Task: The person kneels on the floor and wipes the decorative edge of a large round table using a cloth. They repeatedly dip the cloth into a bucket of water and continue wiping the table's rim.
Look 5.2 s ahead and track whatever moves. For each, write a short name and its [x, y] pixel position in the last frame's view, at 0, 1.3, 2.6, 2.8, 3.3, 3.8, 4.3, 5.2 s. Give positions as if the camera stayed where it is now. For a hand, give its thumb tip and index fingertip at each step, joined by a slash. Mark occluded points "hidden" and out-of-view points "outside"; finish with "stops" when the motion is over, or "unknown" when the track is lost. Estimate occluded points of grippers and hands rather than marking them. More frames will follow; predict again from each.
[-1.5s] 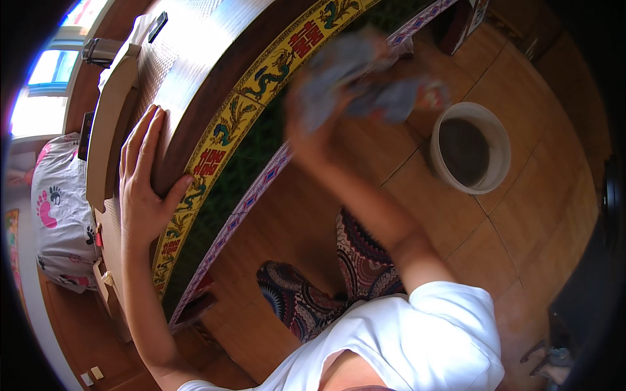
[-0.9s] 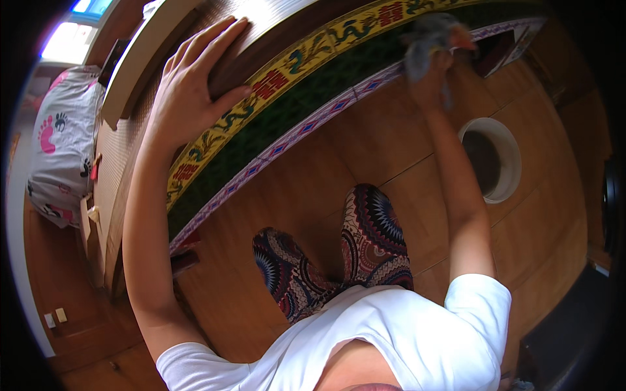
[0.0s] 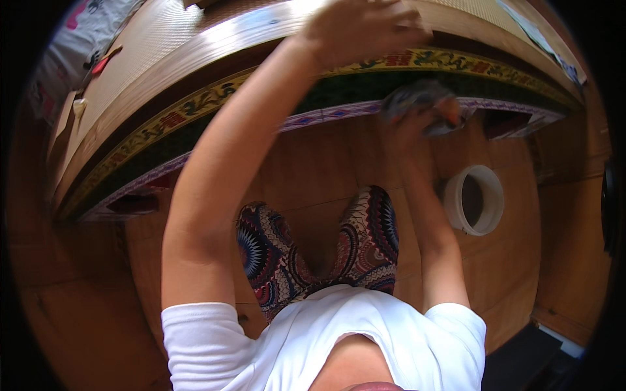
blue-gray patterned cloth: [423, 104] [363, 116] [275, 95] [295, 49] [289, 34] [282, 33] [273, 24] [281, 26]
left hand: [393, 39]/[416, 28] [370, 125]/[361, 118] [257, 101]/[272, 81] [268, 53]/[278, 15] [270, 43]/[279, 9] [264, 42]/[272, 9] [259, 36]/[255, 5] [270, 37]/[264, 6]
right hand: [400, 109]/[410, 98] [433, 10]/[432, 10] [405, 150]/[418, 137] [400, 163]/[413, 152] [423, 105]/[444, 94] [440, 99]/[454, 86] [424, 97]/[444, 84] [427, 95]/[440, 80]

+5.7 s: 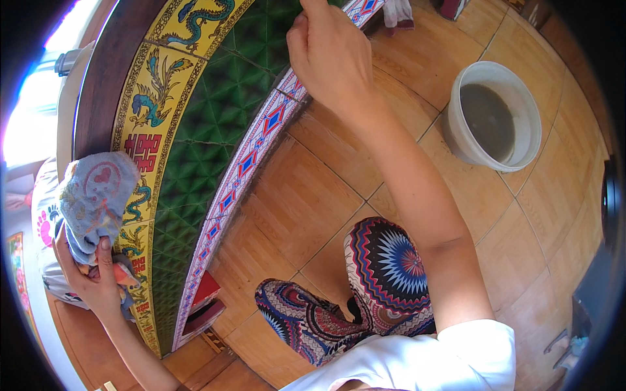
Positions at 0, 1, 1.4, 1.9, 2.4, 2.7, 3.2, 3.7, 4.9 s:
blue-gray patterned cloth: [98, 205] [98, 206] [98, 206] [100, 204] [104, 206] [211, 226] [199, 140] outside [213, 185]
left hand: [96, 238]/[68, 222] [98, 239]/[70, 221] [98, 239]/[69, 221] [97, 237]/[70, 218] [104, 245]/[78, 227] [224, 275]/[187, 212] [84, 219]/[33, 154] [88, 241]/[33, 165] [83, 222]/[30, 156]
right hand: [304, 31]/outside [299, 34]/outside [300, 45]/[293, 15] [351, 97]/[343, 129] [270, 230]/[264, 202] [231, 275]/[226, 220] [187, 173]/[212, 111] unknown

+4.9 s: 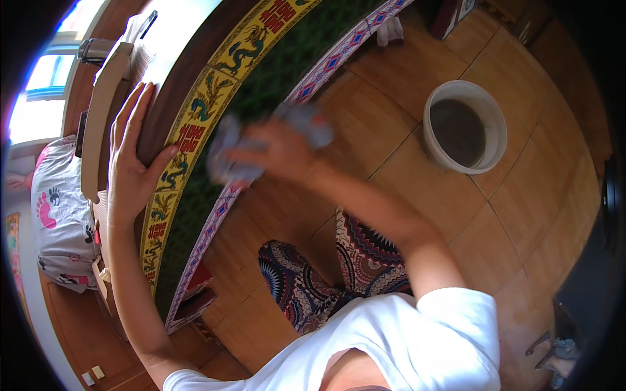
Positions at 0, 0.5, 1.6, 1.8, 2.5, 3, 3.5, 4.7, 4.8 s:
blue-gray patterned cloth: [256, 142] [252, 151] [283, 180] [279, 139] [285, 99] [283, 97] [257, 204] [269, 226] [271, 227]
left hand: [173, 142]/[153, 84] [180, 132]/[158, 80] [174, 131]/[150, 86] [171, 135]/[148, 88] [170, 136]/[147, 88] [164, 135]/[143, 95] [167, 138]/[144, 96] [292, 101]/[294, 75] [287, 108]/[298, 84]
right hand: [253, 161]/[240, 143] [241, 162]/[246, 135] [277, 184]/[280, 146] [281, 147]/[285, 94] [288, 100]/[278, 52] [286, 106]/[281, 59] [249, 199]/[245, 168] [265, 237]/[260, 213] [266, 238]/[261, 213]

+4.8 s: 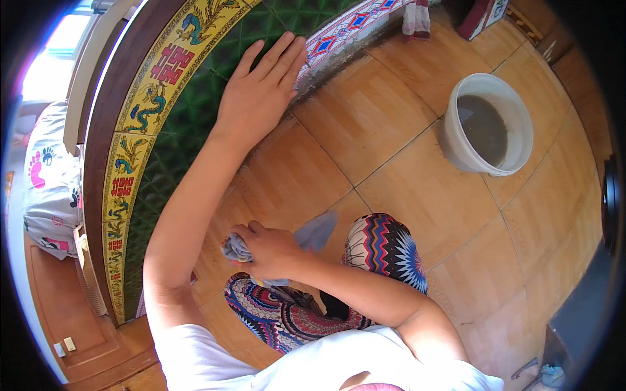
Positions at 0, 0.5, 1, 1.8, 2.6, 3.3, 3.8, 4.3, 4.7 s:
blue-gray patterned cloth: [249, 250] [248, 245] [255, 245] [255, 244] [244, 227] [257, 215] [263, 224] [261, 316] [258, 329]
left hand: [288, 86]/[311, 52] [270, 149]/[275, 111] [252, 109]/[234, 56] [226, 129]/[209, 86] [255, 231]/[246, 216] [280, 226]/[269, 207] [175, 233]/[153, 243] [217, 211]/[183, 203] [160, 238]/[145, 252]
right hand: [242, 265]/[237, 230] [244, 256]/[240, 219] [247, 254]/[243, 217] [256, 251]/[243, 216] [247, 234]/[243, 181] [246, 198]/[250, 175] [258, 190]/[246, 194] [268, 332]/[257, 320] [269, 340]/[251, 332]

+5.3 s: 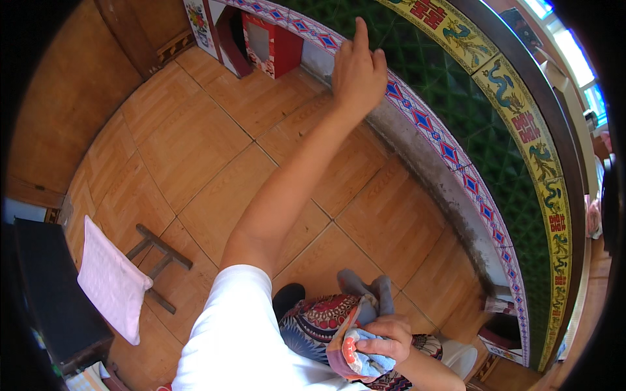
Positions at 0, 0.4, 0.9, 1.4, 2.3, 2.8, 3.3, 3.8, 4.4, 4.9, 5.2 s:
blue-gray patterned cloth: [362, 344] [362, 341] [365, 340] [433, 311] [508, 321] [536, 289] [531, 337] [527, 349] [531, 322] [523, 336] [535, 343]
left hand: [383, 56]/[358, 23] [381, 52]/[367, 23] [451, 147]/[459, 106] [398, 283]/[415, 274] [536, 313]/[548, 311] [574, 309]/[588, 294] [571, 313]/[587, 292] [573, 309]/[588, 287] [576, 306]/[590, 282] [575, 314]/[586, 287] unknown
right hand: [352, 356]/[354, 344] [350, 359]/[353, 341] [354, 364]/[358, 337] [423, 326]/[447, 290] [503, 321]/[514, 319] [518, 295]/[538, 293] [530, 331]/[531, 338] [529, 351]/[534, 352] [518, 325]/[534, 325] [522, 339]/[527, 332] [537, 340]/[537, 340]

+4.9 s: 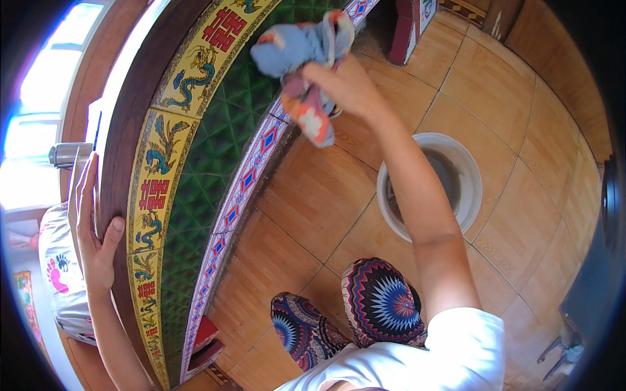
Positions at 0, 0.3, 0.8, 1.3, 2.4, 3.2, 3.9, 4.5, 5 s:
blue-gray patterned cloth: [303, 64] [260, 91] [165, 240] [163, 241] [163, 254] [162, 256] stops
left hand: [115, 218]/[98, 167] [127, 230]/[69, 181] [145, 241]/[152, 237] [142, 244]/[149, 237] [140, 258]/[145, 256] [137, 257]/[142, 255] [134, 257]/[139, 253] [127, 258]/[134, 255] [128, 255]/[136, 252]
right hand: [305, 75]/[298, 48] [233, 132]/[256, 75] [331, 193]/[327, 188] [415, 202]/[411, 192] [307, 26]/[301, 21] [309, 38]/[303, 33] [306, 22]/[299, 18] [295, 33]/[296, 28] [300, 26]/[301, 24]

